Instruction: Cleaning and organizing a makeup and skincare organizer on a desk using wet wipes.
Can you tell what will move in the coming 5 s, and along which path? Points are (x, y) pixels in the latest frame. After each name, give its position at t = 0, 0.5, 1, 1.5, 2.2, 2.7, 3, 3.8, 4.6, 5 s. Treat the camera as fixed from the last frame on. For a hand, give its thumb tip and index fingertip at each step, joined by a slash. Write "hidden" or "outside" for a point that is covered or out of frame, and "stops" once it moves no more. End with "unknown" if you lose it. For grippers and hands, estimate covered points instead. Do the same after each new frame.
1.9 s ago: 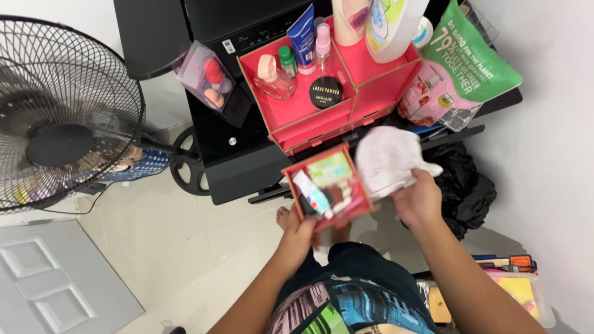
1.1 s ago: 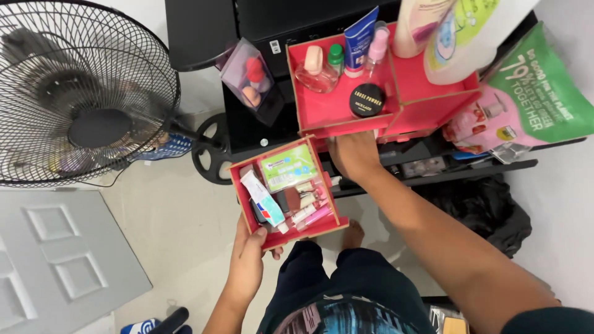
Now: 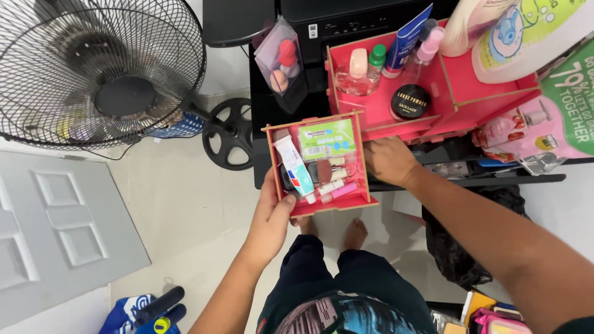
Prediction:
pink drawer of toiletries: (319, 164) (308, 155) (314, 159) (385, 186) (389, 163) (393, 164) (391, 160) (396, 167) (409, 163) (418, 160)
white wet wipe: hidden (372, 151) (380, 197) (431, 240) (436, 232) (429, 230) (420, 227) (424, 228) (410, 219) (417, 219)
left hand: (290, 197)/(288, 165) (284, 192)/(278, 162) (285, 197)/(281, 166) (354, 208)/(351, 184) (360, 186)/(356, 168) (365, 187)/(357, 165) (364, 178)/(355, 162) (375, 136)/(384, 112) (371, 130)/(382, 115) (374, 129)/(385, 116)
right hand: (364, 159)/(363, 150) (372, 176)/(363, 161) (399, 174)/(392, 172) (438, 190)/(423, 185) (430, 176)/(417, 171) (428, 180)/(418, 170) (426, 178)/(416, 168) (425, 180)/(416, 171) (431, 177)/(428, 168) (444, 174)/(440, 168)

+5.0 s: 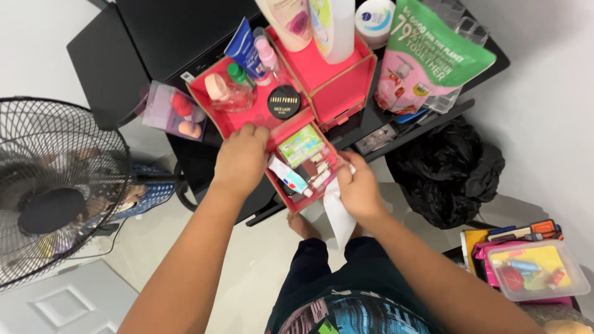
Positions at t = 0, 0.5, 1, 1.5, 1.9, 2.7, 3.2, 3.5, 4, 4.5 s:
pink drawer of toiletries: (303, 164) (288, 158) (287, 156) (284, 135) stops
white wet wipe: (339, 212) (313, 199) (331, 215) (321, 194) (296, 181) (290, 184) (324, 226) (345, 249) (333, 275) (296, 265)
shallow pink drawer: hidden hidden hidden hidden hidden (292, 137) (294, 166) (304, 189) (266, 218) (235, 237)
teal eyebrow razor: hidden hidden hidden hidden hidden hidden (295, 163) (295, 163) (262, 222) (218, 252)
left hand: (261, 150)/(263, 135) (264, 146)/(260, 138) (256, 150)/(259, 134) (252, 145)/(254, 134) (251, 145)/(253, 135) (252, 143)/(253, 130) (251, 143)/(254, 130) (255, 170)/(243, 145) (232, 213)/(240, 208) (201, 228)/(211, 220)
right hand: (342, 162)/(341, 154) (320, 150)/(320, 143) (320, 181)/(316, 178) (298, 160)/(295, 157) (288, 149)/(284, 155) (280, 138)/(284, 149) (308, 186)/(302, 195) (318, 213)/(314, 224) (287, 240)/(299, 232) (253, 251)/(249, 237)

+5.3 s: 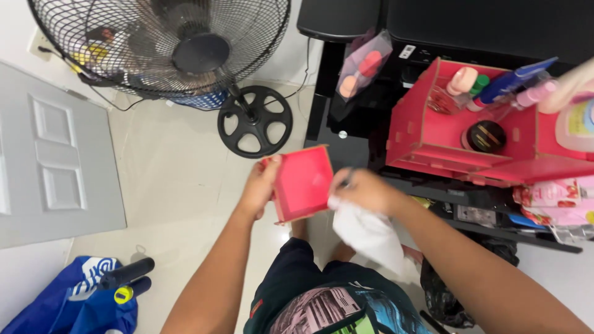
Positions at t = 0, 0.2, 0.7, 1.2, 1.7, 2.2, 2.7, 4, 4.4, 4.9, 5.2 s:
white wet wipe: (366, 232) (365, 198) (345, 183) (217, 172) (229, 175) (242, 205) (223, 157) (298, 179) (304, 185) (342, 173) (329, 182)
shallow pink drawer: (303, 183) (265, 179) (216, 154) (246, 160) (237, 169) (240, 165) (248, 163) (298, 164) (278, 163) (302, 177) (293, 181)
teal eyebrow razor: (347, 179) (362, 132) stops
left hand: (275, 157)/(280, 163) (232, 160)/(243, 163) (234, 163)/(206, 150) (199, 153)/(207, 158) (201, 157)/(201, 163) (211, 159)/(201, 164) (217, 160)/(207, 164) (266, 179)/(285, 165) (264, 184)/(276, 167) (286, 199)/(299, 183) (293, 207)/(308, 189)
right hand: (333, 197)/(332, 196) (349, 159)/(349, 160) (334, 143)/(348, 124) (220, 185)/(215, 187) (228, 202)/(219, 196) (250, 201)/(240, 202) (229, 191)/(211, 172) (301, 211)/(298, 194) (313, 211)/(308, 210) (330, 202)/(329, 175) (338, 207)/(333, 190)

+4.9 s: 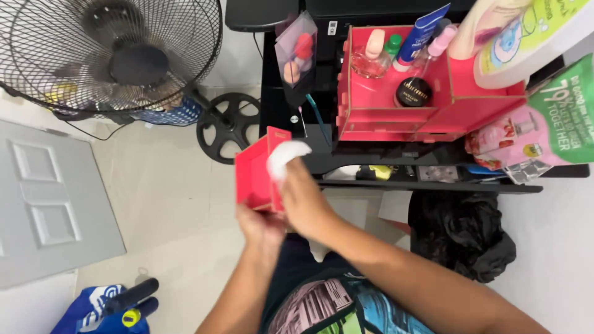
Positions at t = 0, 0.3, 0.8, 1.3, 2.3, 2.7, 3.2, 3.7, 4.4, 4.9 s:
white wet wipe: (286, 158) (273, 168) (253, 206) (309, 237) (432, 192) (415, 186) (418, 162) (400, 186) (392, 165) (388, 177)
shallow pink drawer: (260, 172) (253, 178) (253, 206) (257, 209) (383, 167) (374, 163) (372, 150) (379, 152) (378, 149) (373, 153)
teal eyebrow razor: (318, 119) (318, 119) (318, 119) (318, 119) (318, 119) (318, 119) (318, 119) (318, 119) (307, 124) (335, 161)
pink cotton swab: (303, 122) (303, 122) (303, 122) (303, 122) (303, 122) (303, 122) (303, 122) hidden hidden (333, 169)
left hand: (248, 196)/(259, 178) (257, 201)/(269, 182) (269, 188)/(295, 171) (270, 208)/(276, 195) (359, 137)/(352, 151) (351, 152)/(346, 148) (343, 152)/(332, 145) (330, 130)/(305, 120) (294, 137)/(290, 133) (323, 179)/(318, 176)
right hand: (280, 187)/(275, 162) (287, 190)/(279, 176) (269, 237)/(267, 238) (308, 230)/(299, 230) (425, 174)/(430, 174) (408, 183)/(408, 175) (409, 162)/(405, 152) (396, 195)/(397, 181) (390, 162)/(395, 148) (387, 174)/(391, 166)

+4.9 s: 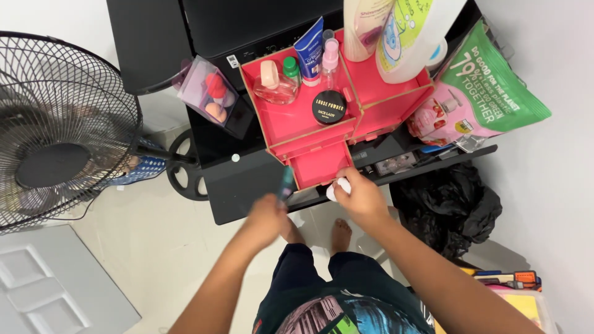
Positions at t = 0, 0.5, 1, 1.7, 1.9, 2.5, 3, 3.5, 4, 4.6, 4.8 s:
white wet wipe: (339, 188) (340, 194) (340, 197) (337, 181) (340, 181) (338, 195) (377, 179) (368, 166) (381, 203) (409, 138) (399, 121)
shallow pink drawer: (321, 165) (331, 159) (324, 160) (327, 152) (325, 153) (332, 157) (328, 153) (324, 150) (332, 155) stops
teal eyebrow razor: (286, 184) (309, 166) (332, 149) (320, 158) (328, 158) (314, 153) (315, 154) hidden hidden hidden hidden
small pink drawer with hair clips: (373, 135) (373, 135) (373, 135) (373, 135) (373, 135) (373, 135) (373, 135) (371, 135) (376, 150) (365, 164) (365, 164)
left hand: (279, 206)/(275, 203) (321, 173)/(315, 167) (342, 156)/(343, 142) (315, 171)/(313, 166) (323, 167)/(319, 170) (307, 167)/(304, 162) (318, 172)/(317, 168) (328, 174)/(324, 151) (347, 172)/(344, 171) (380, 125)/(385, 91) (377, 116)/(384, 93)
right hand: (336, 186)/(339, 176) (338, 192)/(341, 176) (337, 196)/(341, 177) (333, 179)/(343, 148) (336, 177)/(342, 158) (335, 193)/(340, 173) (379, 150)/(377, 140) (370, 136)/(367, 139) (384, 170)/(378, 170) (404, 119)/(420, 86) (400, 95)/(403, 87)

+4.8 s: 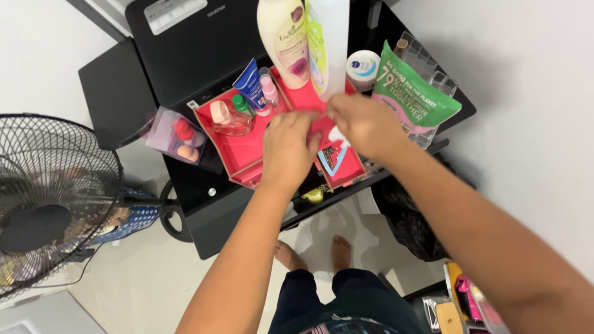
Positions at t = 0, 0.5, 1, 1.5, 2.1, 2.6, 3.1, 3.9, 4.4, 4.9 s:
white wet wipe: (338, 138) (397, 136) (319, 169) (314, 162) (319, 144) (316, 145) (344, 193) (354, 137) (327, 126) (334, 126)
flat pink organizer panel: (325, 125) (304, 78) (251, 178) (245, 207) (254, 204) (253, 205) (262, 220) (254, 268) (208, 201) (214, 190)
green and white packet: hidden (324, 129) (320, 130) (318, 131) hidden hidden (327, 158) (292, 208) (287, 163) (290, 162)
left hand: (317, 137)/(317, 117) (263, 90)/(262, 83) (200, 167)/(205, 158) (198, 192)/(204, 187) (208, 189)/(213, 184) (207, 190)/(212, 186) (218, 191)/(228, 189) (288, 219)/(273, 221) (275, 180)/(269, 173) (279, 176)/(274, 169)
right hand: (333, 115)/(334, 108) (397, 101)/(397, 98) (305, 136)/(320, 118) (319, 129)/(322, 128) (325, 125)/(319, 117) (325, 123)/(319, 119) (349, 167)/(345, 147) (352, 150)/(365, 133) (310, 152)/(304, 137) (295, 112)/(298, 108)

